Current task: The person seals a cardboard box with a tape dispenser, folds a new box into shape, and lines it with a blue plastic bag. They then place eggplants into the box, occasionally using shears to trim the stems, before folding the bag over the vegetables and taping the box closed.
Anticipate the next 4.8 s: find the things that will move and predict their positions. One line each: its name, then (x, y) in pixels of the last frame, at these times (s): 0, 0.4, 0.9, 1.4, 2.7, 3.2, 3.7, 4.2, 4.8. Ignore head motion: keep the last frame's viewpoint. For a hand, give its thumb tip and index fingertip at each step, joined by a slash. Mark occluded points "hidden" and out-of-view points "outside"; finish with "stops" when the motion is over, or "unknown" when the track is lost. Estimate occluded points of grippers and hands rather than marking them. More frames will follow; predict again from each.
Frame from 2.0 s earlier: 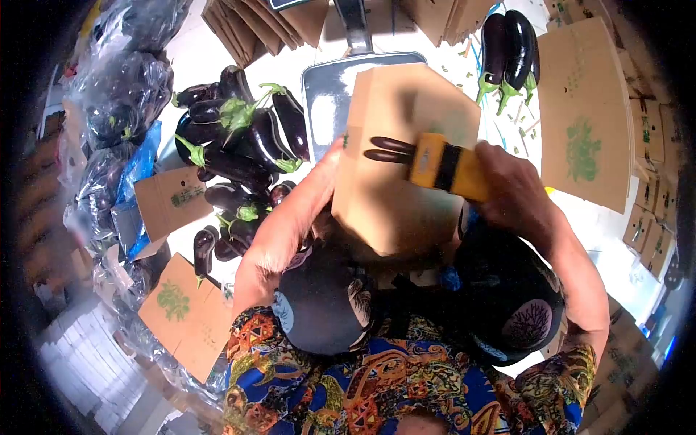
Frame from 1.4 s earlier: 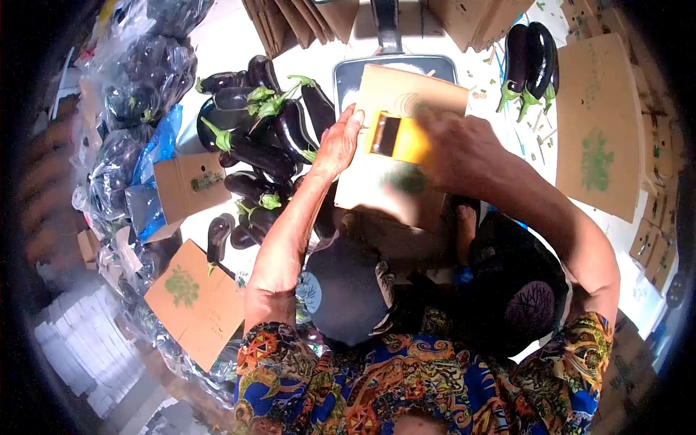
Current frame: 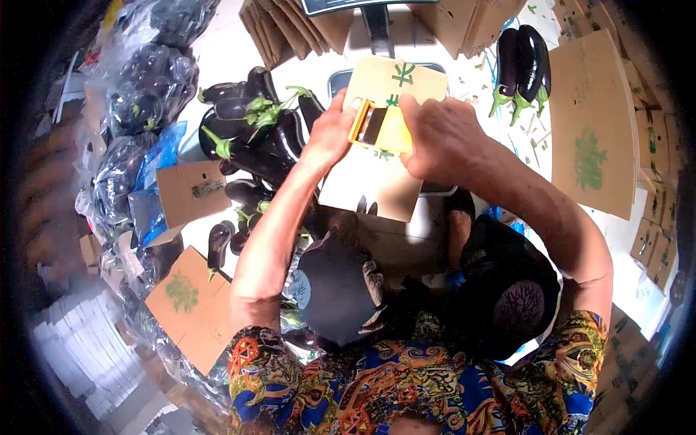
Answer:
packed cardboard box: (383, 141) (375, 137) (367, 137) (369, 138) (394, 183) (419, 148) (415, 157) stops
yellow tape dispenser: (381, 128) (436, 148) (485, 181) (465, 149) (451, 153) (503, 183) (457, 128) (430, 131) (413, 136)
left hand: (357, 93)/(359, 92) (347, 100)/(337, 104) (343, 97)/(332, 101) (344, 94)/(332, 98) (322, 186)/(335, 184) (344, 103)/(349, 91) (385, 109)/(410, 118) (360, 122)/(372, 127) (286, 138)/(295, 146)
right hand: (415, 148)/(417, 121) (451, 174)/(464, 143) (491, 197)/(502, 175) (431, 157)/(428, 147) (435, 129)/(433, 120) (499, 186)/(493, 161) (444, 168)/(463, 117) (421, 173)/(439, 122) (414, 169)/(419, 119)

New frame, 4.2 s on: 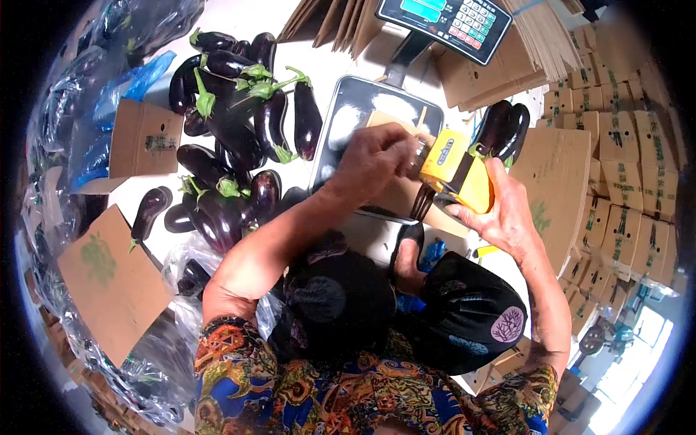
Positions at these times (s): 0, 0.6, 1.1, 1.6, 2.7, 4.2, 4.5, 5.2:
packed cardboard box: (405, 194) (405, 194) (405, 194) (400, 176) (398, 185) (451, 186) (449, 184) (449, 197)
yellow tape dispenser: (457, 174) (436, 171) (426, 167) (427, 167) (423, 166) (461, 219) stops
left hand: (414, 144)/(417, 152) (296, 121)/(300, 133) (305, 134)/(307, 140) (352, 149)/(346, 146) (391, 127)/(390, 115) (410, 112)/(396, 98) (409, 112)/(393, 98) (409, 121)/(405, 123)
right hand: (453, 208)/(477, 173) (440, 201)/(460, 163) (439, 193)/(451, 159) (435, 193)/(447, 158) (437, 189)/(452, 162) (460, 233)/(475, 216) (461, 235)/(471, 219) (474, 202)/(452, 184)

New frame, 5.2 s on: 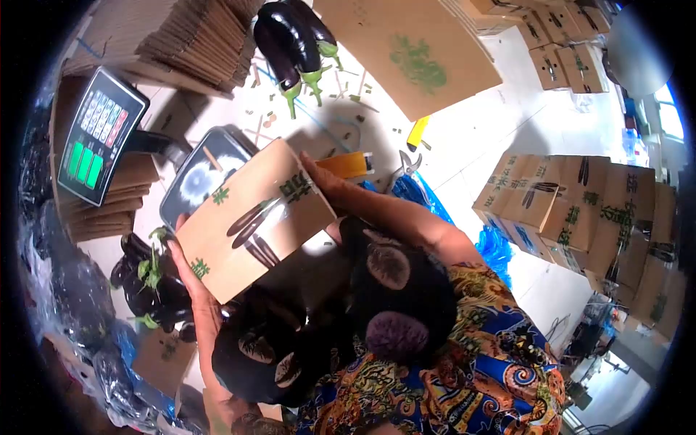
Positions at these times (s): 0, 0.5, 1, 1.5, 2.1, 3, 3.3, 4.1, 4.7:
packed cardboard box: (254, 220) (316, 191) (496, 165) (511, 148) (501, 139) stops
new folding cardboard box: (408, 52) (408, 52) (408, 52) (408, 52) (389, 41) (225, 263) (223, 266) (203, 268) (203, 257)
left hand: (167, 239)/(184, 216) (214, 179)/(227, 180) (446, 178)/(440, 174) (365, 176)/(363, 171) (306, 188)/(304, 179) (92, 300)/(99, 271) (116, 310)/(110, 274) (170, 327)/(143, 283) (129, 300)/(123, 280)
right hand: (305, 158)/(284, 162) (373, 170)/(363, 170) (521, 153)/(529, 150) (467, 154)/(474, 134) (434, 59)/(442, 57) (248, 331)/(258, 314) (222, 327)/(230, 303) (174, 303)/(149, 300) (173, 282)/(145, 289)

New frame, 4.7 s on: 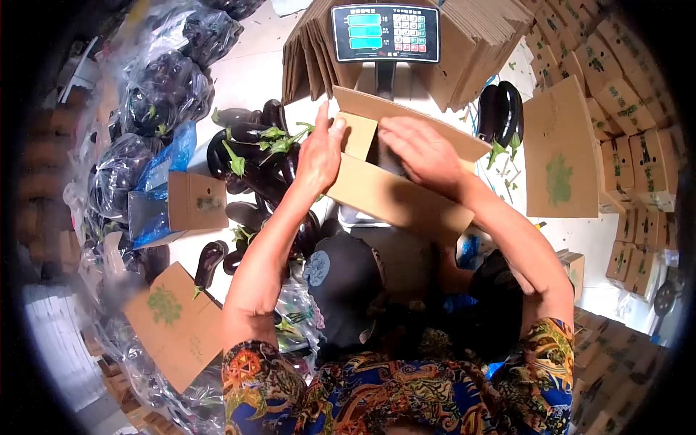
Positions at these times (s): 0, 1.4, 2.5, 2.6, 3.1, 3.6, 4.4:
yellow tape dispenser: (484, 213) (484, 213) (538, 186) (541, 173) (424, 159) (424, 170) (408, 171)
new folding cardboard box: (400, 169) (397, 192) (398, 196) (398, 194) (382, 194) (363, 215) (363, 215)
left hand: (340, 121)/(326, 110) (347, 137)/(353, 137) (343, 131)/(347, 139) (342, 132)/(346, 138) (338, 133)/(346, 136) (356, 158)/(377, 165) (282, 149)/(284, 159)
right hand: (403, 154)/(385, 132) (429, 183)/(444, 156) (537, 195)/(540, 175) (544, 190)/(540, 165) (421, 194)/(435, 150) (415, 216)/(440, 163) (408, 213)/(433, 165)

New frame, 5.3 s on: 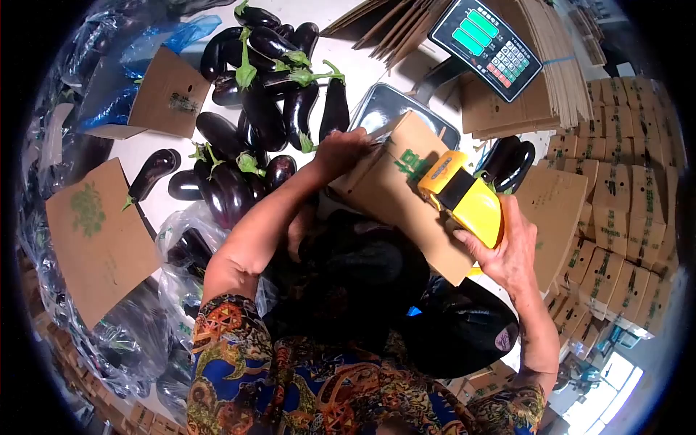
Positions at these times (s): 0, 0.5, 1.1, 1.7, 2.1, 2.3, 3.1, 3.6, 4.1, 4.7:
yellow tape dispenser: (462, 199) (463, 194) (454, 198) (488, 262) (467, 252) (453, 258) (452, 233) (472, 250) stops
new folding cardboard box: (408, 198) (404, 200) (416, 210) (447, 210) (457, 219) (461, 221) (457, 215) (426, 198) (445, 174) (415, 169)
left hand: (364, 146)/(360, 145) (372, 103)/(395, 106) (448, 133)/(432, 103) (434, 121)/(430, 105) (446, 122)/(424, 108) (448, 121)/(424, 109) (444, 114)/(424, 105) (418, 90)/(390, 101) (334, 74)/(330, 88) (312, 85)/(318, 99)
right hand: (458, 232)/(492, 206) (460, 232)/(492, 208) (461, 233)/(492, 211) (496, 293)/(515, 276) (476, 276)/(491, 264) (461, 280)/(474, 270) (457, 246)/(470, 241) (457, 199)/(451, 193) (492, 168)/(485, 156) (474, 164)/(461, 157)

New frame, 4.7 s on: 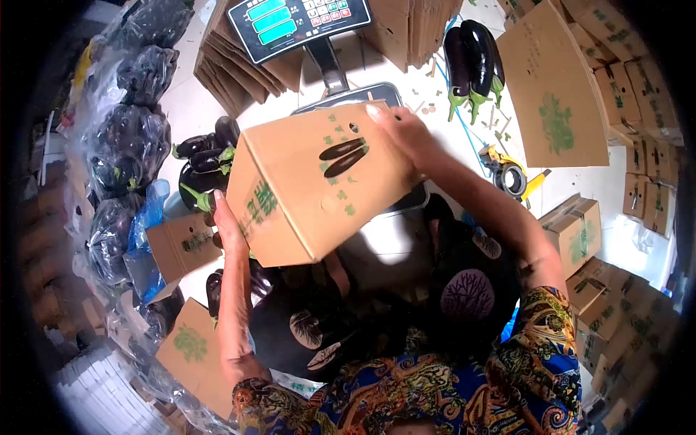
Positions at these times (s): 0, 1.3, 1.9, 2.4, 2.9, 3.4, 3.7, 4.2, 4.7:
new folding cardboard box: (321, 183) (361, 187) (356, 194) (371, 201) stops
blue plastic bag: hidden hidden hidden (510, 288) (484, 265) (518, 306) (582, 345) (618, 336) (544, 131)
left hand: (217, 194)/(239, 188) (285, 170)/(294, 155) (292, 181)/(306, 184) (260, 202)/(262, 197) (250, 225)/(249, 208) (458, 323)/(464, 282) (526, 359)/(543, 296) (448, 253)/(462, 228) (308, 94)/(312, 81)
right hand: (375, 120)/(370, 121) (409, 134)/(404, 146) (421, 145)/(429, 141) (535, 278)/(538, 276) (500, 274)/(507, 271) (540, 283)/(534, 278) (604, 319)/(603, 283) unknown

